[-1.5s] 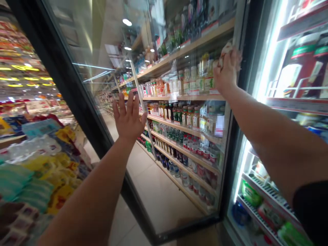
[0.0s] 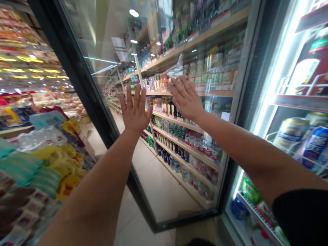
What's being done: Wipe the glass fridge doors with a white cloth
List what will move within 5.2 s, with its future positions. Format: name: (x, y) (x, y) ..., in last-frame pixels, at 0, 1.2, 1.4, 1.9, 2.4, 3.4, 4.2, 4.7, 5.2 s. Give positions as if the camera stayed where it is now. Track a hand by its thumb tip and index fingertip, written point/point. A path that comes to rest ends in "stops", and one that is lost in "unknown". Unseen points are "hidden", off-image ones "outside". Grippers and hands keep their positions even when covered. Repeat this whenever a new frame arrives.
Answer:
white patterned cloth: (178, 87) (159, 105) (159, 113) (154, 105) (164, 95) (208, 89) (228, 108) (206, 114) (186, 125)
left hand: (154, 108)/(145, 89) (144, 130)/(134, 116) stops
right hand: (174, 100)/(167, 85) (159, 120)/(149, 108) (156, 123)/(147, 112) (151, 114)/(141, 102) (162, 108)/(155, 91) (200, 100)/(204, 85) (219, 112)/(224, 101) (196, 125)/(198, 112) (180, 134)/(175, 123)

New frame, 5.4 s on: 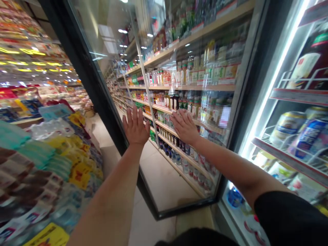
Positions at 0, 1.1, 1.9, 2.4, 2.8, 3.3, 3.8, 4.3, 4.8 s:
white patterned cloth: (180, 118) (179, 127) (208, 122) (224, 125) (202, 122) (175, 134) (169, 128) (175, 125) (173, 105)
right hand: (175, 128)/(169, 118) (176, 133)/(170, 125) (200, 127)/(202, 115) (217, 123)/(223, 114) (196, 126)/(198, 114) (172, 139)/(165, 131) (167, 135)/(158, 126) (174, 131)/(165, 122) (168, 117)/(162, 104)

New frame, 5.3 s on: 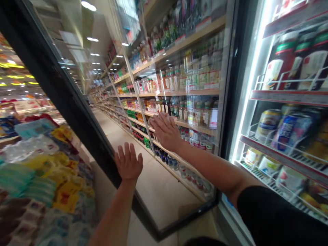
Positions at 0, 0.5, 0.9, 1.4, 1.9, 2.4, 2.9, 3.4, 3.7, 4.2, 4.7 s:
white patterned cloth: (160, 124) (161, 126) (164, 137) (164, 138) (165, 147) (173, 140) (187, 139) (198, 141) (207, 126) (204, 124) (165, 137)
right hand: (156, 136)/(150, 126) (156, 139)/(151, 128) (161, 148)/(154, 139) (159, 149)/(154, 138) (158, 157)/(154, 147) (167, 150)/(166, 138) (182, 145)/(183, 135) (192, 141)/(196, 132) (201, 129)/(207, 121) (197, 127)/(201, 120) (159, 143)/(155, 132)

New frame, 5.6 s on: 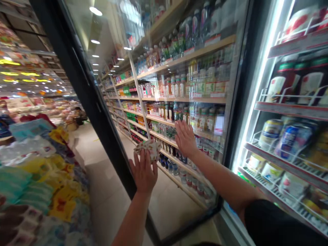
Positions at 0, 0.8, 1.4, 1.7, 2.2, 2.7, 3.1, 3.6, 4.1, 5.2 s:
white patterned cloth: (148, 150) (143, 135) (141, 146) (146, 164) (142, 149) (142, 128) (148, 122) (152, 117) (156, 117) (157, 109)
left hand: (154, 162)/(148, 152) (155, 146)/(146, 135) (152, 157)/(142, 147) (153, 170)/(146, 161) (151, 158)/(144, 147) (152, 140)/(145, 127) (156, 136)/(152, 122) (162, 131)/(160, 117) (163, 130)/(165, 115) (165, 122)/(168, 107)

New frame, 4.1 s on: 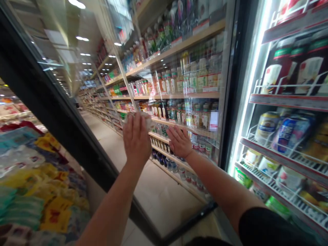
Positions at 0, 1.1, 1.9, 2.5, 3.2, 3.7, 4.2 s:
white patterned cloth: (138, 121) (138, 111) (129, 114) (109, 109) (151, 120) (148, 119) (183, 106)
left hand: (149, 134)/(148, 118) (150, 126)/(151, 109) (140, 128)/(139, 110) (131, 125)/(124, 105) (161, 133)/(165, 117) (157, 141)/(153, 121) (155, 125)/(147, 107)
right hand: (170, 142)/(165, 131) (170, 142)/(166, 132) (170, 142)/(165, 132) (170, 141)/(165, 132) (170, 142)/(165, 132) (148, 133)/(144, 116) (182, 119)/(172, 109)

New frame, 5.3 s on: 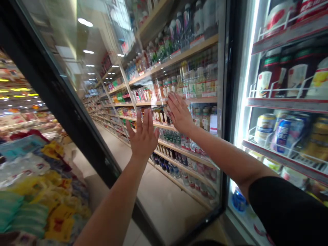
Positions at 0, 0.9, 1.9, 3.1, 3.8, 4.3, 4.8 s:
white patterned cloth: (174, 104) (178, 102) (199, 107) (215, 114) (187, 100) (178, 114) (168, 108)
left hand: (159, 130)/(152, 113) (159, 130)/(152, 113) (159, 130)/(152, 113) (159, 130)/(152, 113) (155, 138)/(148, 123) (151, 152)/(143, 140) (151, 152)/(142, 139)
right hand: (172, 109)/(169, 93) (172, 115)/(168, 99) (192, 115)/(192, 102) (209, 120)/(210, 110) (182, 110)/(179, 95) (174, 123)/(168, 111) (166, 121)/(158, 107)

